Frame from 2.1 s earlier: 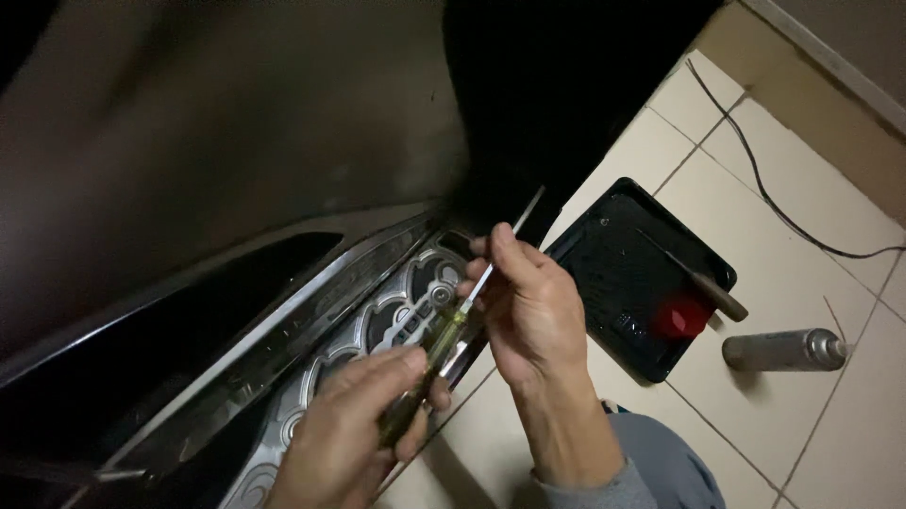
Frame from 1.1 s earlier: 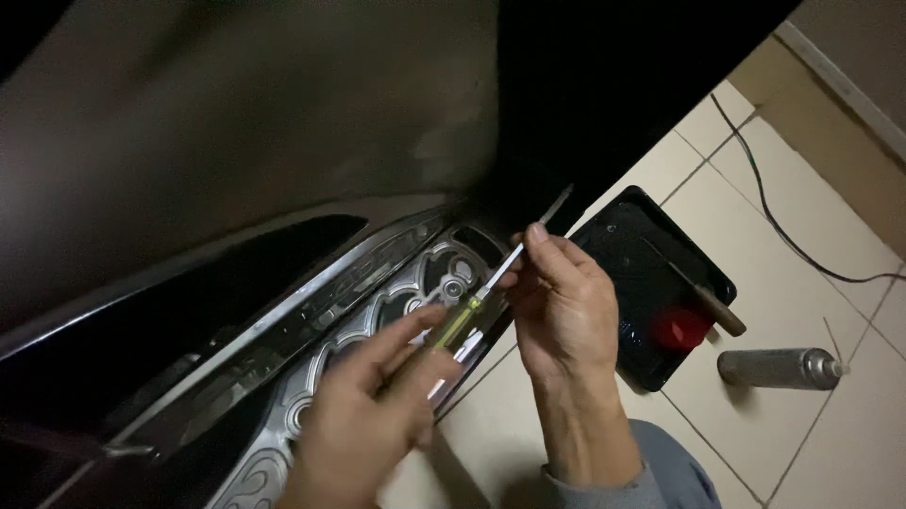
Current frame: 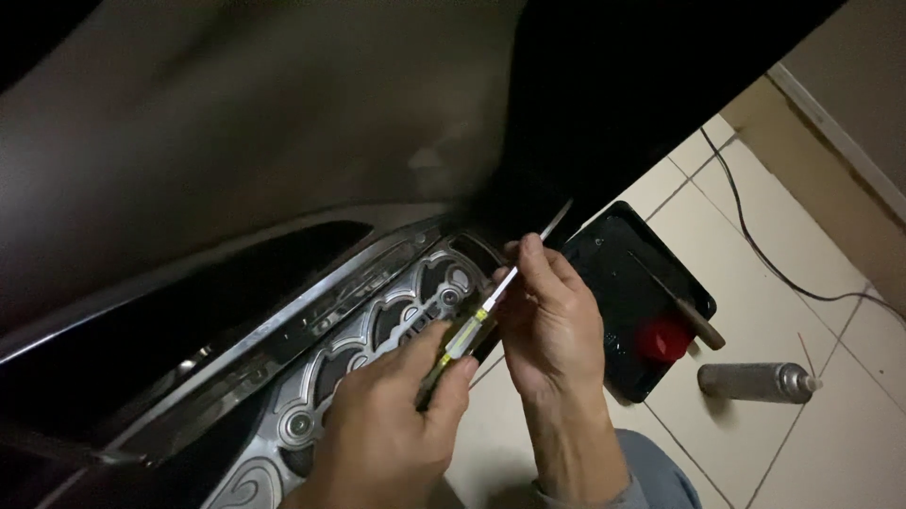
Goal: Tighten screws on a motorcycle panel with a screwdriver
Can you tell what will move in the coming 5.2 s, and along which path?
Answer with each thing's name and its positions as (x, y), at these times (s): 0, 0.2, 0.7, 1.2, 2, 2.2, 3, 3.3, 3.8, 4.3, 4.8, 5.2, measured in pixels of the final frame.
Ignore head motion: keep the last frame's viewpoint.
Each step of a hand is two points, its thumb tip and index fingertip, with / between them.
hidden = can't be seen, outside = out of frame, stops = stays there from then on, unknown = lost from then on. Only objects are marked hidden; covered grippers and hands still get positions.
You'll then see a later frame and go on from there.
yellow-green handled screwdriver: (483, 312) (480, 311) (491, 304) (497, 301) (469, 344) (529, 363) (477, 325) (468, 323) (477, 317) (481, 319) (521, 333) (530, 333)
small dark screw: hidden hidden hidden hidden hidden hidden hidden hidden hidden (641, 281) (643, 281) (660, 277)
left hand: (464, 371)/(448, 324) (463, 367)/(448, 319) (474, 363)/(451, 311) (481, 357)/(454, 309) (430, 404)/(426, 362) (500, 411)/(489, 378) (455, 367)/(453, 322) (449, 369)/(445, 325) (459, 361)/(453, 315) (464, 361)/(458, 323) (499, 367)/(498, 332) (507, 367)/(506, 332)
right hand: (530, 239)/(515, 249) (530, 245)/(521, 292) (680, 361)/(669, 380) (641, 383)/(640, 406) (628, 387)/(628, 401) (643, 391)/(631, 395) (622, 271)/(622, 269) (617, 272)/(616, 262) (643, 283)/(643, 271) (643, 288)/(648, 278) (663, 282)/(660, 274) (667, 277)/(660, 267)

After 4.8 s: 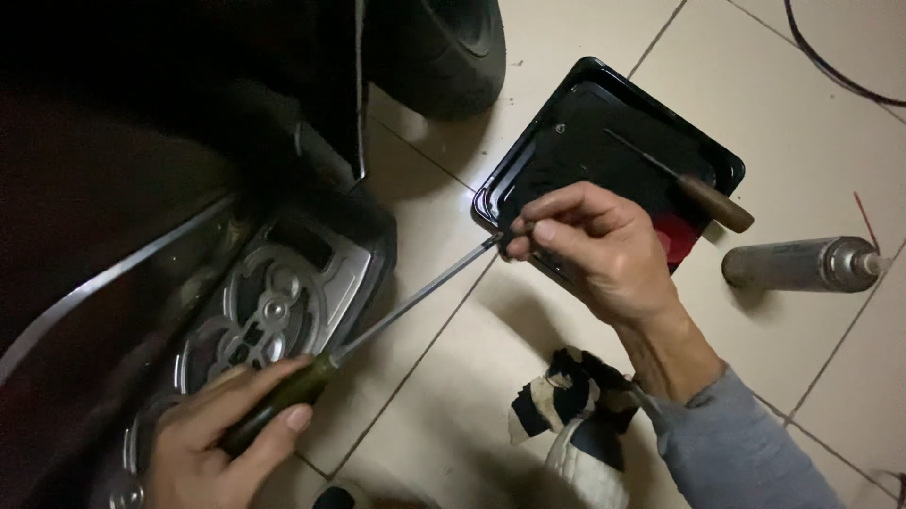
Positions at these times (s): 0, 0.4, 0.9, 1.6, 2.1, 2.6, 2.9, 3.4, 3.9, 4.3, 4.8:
yellow-green handled screwdriver: (345, 351) (348, 353) (349, 353) (343, 364) (335, 362) (274, 405) (252, 411) (36, 490) outside outside outside
small dark screw: (507, 235) (501, 240) (504, 241) (507, 254) (467, 280) (176, 230) outside hidden hidden hidden hidden
left hand: (304, 411)/(303, 364) (304, 415)/(308, 364) (302, 413)/(305, 364) (293, 417)/(300, 368) (283, 410)/(303, 376) (222, 480)/(233, 418) (212, 485)/(220, 427) (105, 508)/(161, 437) outside outside outside
right hand: (535, 230)/(531, 217) (511, 237)/(501, 222) (513, 241)/(502, 226) (514, 254)/(496, 244) (492, 274)/(468, 265) (198, 249)/(140, 218) outside unknown

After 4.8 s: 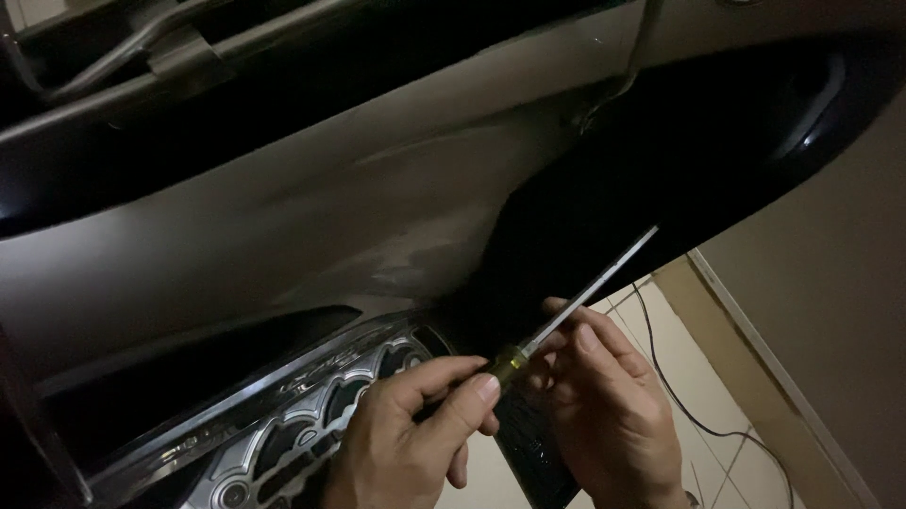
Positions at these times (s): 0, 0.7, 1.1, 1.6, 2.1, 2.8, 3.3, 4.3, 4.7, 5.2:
yellow-green handled screwdriver: (528, 349) (539, 348) (542, 348) (543, 346) (543, 345) (545, 348) (540, 349) (553, 346) (556, 339) (560, 342)
left hand: (486, 379)/(502, 377) (501, 376)/(527, 397) (502, 382)/(528, 385) (507, 396)/(503, 362) (505, 390)/(508, 359) (515, 422)/(515, 401) (494, 376)/(510, 455) (505, 373)/(528, 462) (498, 361)/(546, 419) (500, 362)/(550, 418)
right hand: (582, 333)/(548, 301) (582, 331)/(548, 305) (577, 324)/(548, 307) (586, 317)/(559, 299) (579, 312)/(558, 300) (595, 306)/(575, 294) (595, 303)/(575, 286) (606, 302)/(581, 282) (610, 293)/(586, 281) (613, 295)/(605, 286)

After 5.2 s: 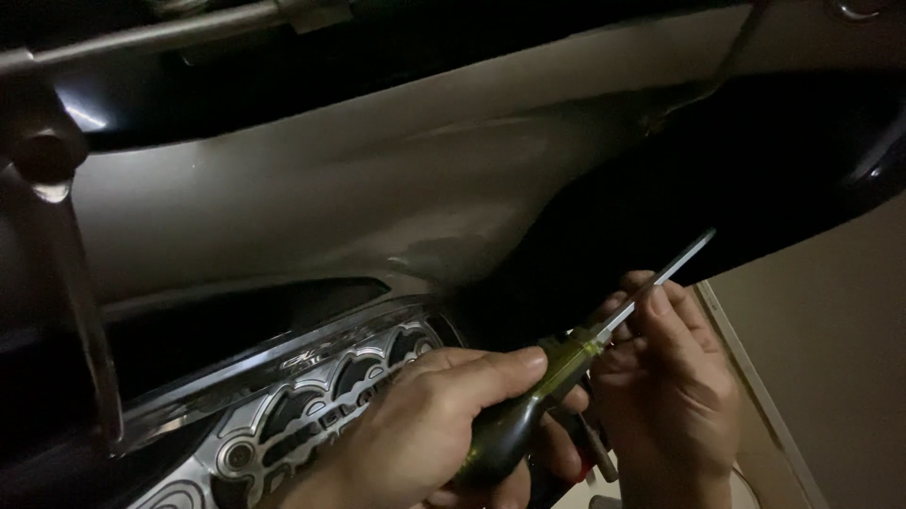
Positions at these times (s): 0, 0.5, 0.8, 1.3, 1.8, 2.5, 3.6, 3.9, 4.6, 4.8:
yellow-green handled screwdriver: (600, 336) (598, 333) (596, 333) (586, 332) (582, 333) (574, 332) (621, 326) (601, 318) (594, 304) (606, 312)
left hand: (542, 347)/(586, 409) (552, 348)/(565, 456) (564, 395)/(544, 341) (547, 391)/(540, 326) (527, 376)/(560, 349) (532, 387)/(529, 336) (590, 335)/(600, 364) (594, 417)/(576, 320) (531, 369)/(533, 339) (555, 367)/(569, 368)
right hand: (655, 297)/(648, 287) (661, 294)/(626, 280) (657, 286)/(624, 272) (650, 284)/(621, 265) (650, 283)/(624, 262) (654, 276)/(634, 255) (683, 271)/(634, 274) (666, 278)/(632, 275) (648, 273)/(602, 271) (652, 276)/(612, 284)

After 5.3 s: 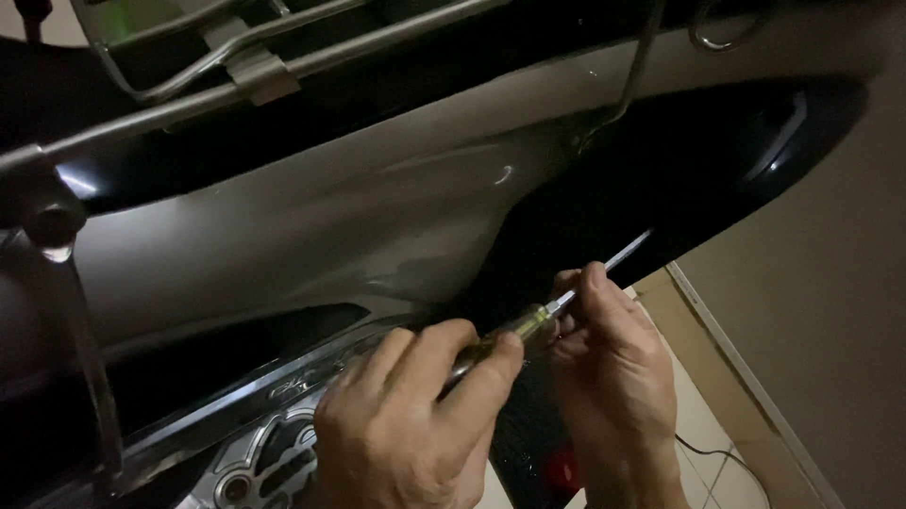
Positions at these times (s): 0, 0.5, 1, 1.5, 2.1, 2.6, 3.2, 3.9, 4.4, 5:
yellow-green handled screwdriver: (549, 310) (557, 310) (555, 314) (551, 320) (538, 311) (519, 306) (516, 304) (522, 317) (528, 313) (557, 323)
left hand: (499, 366)/(517, 341) (520, 345)/(535, 348) (517, 383)/(505, 322) (508, 372)/(511, 360) (493, 349)/(503, 346) (461, 323)/(482, 353) (452, 313)/(478, 348) (462, 328)/(469, 391) (471, 320)/(485, 370) (512, 366)/(519, 352)
right hand: (596, 268)/(562, 285) (612, 271)/(583, 273) (612, 265)/(572, 273) (610, 267)/(566, 268) (586, 275)/(551, 289) (564, 278)/(546, 287) (556, 273)/(535, 280) (569, 288)/(545, 289) (582, 283)/(554, 286) (622, 278)/(589, 292)

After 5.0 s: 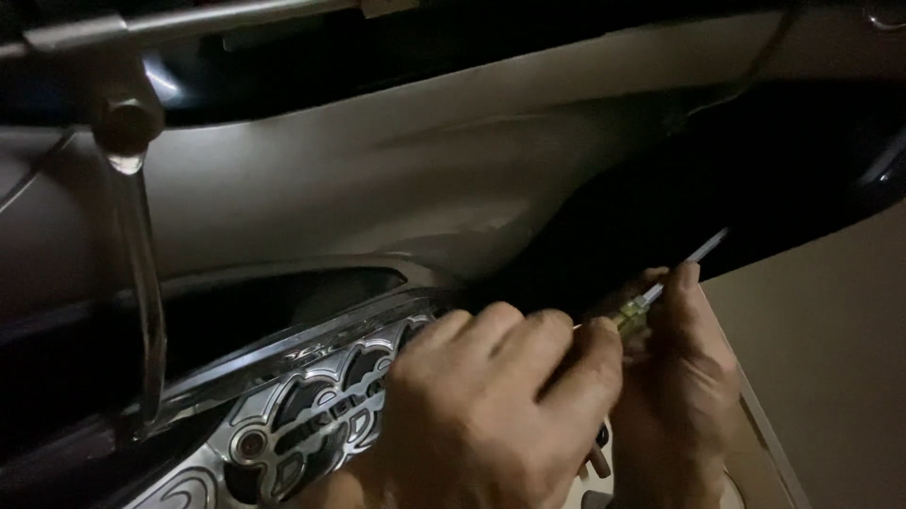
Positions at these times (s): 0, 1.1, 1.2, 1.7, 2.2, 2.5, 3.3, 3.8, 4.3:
yellow-green handled screwdriver: (638, 304) (634, 308) (625, 307) (605, 304) (628, 382) (558, 405) (512, 427) stops
brown wooden-handled screwdriver: (589, 438) (589, 438) (589, 438) (589, 438) (589, 438) (589, 438) (589, 438) (586, 424) (621, 415)
left hand: (606, 342)/(604, 330) (616, 376)/(614, 348) (608, 378)/(575, 279) (560, 327)/(572, 308) (490, 431)/(477, 374) (448, 419)/(443, 382) (437, 411)/(440, 381) (429, 412)/(431, 382) (437, 415)/(435, 388)
right hand: (690, 268)/(654, 279) (688, 265)/(656, 269) (683, 261)/(658, 269) (667, 264)/(646, 265) (673, 356)/(659, 364) (564, 380)/(556, 390) (571, 399)/(576, 408) (587, 429)/(587, 431) (627, 441)/(613, 410)

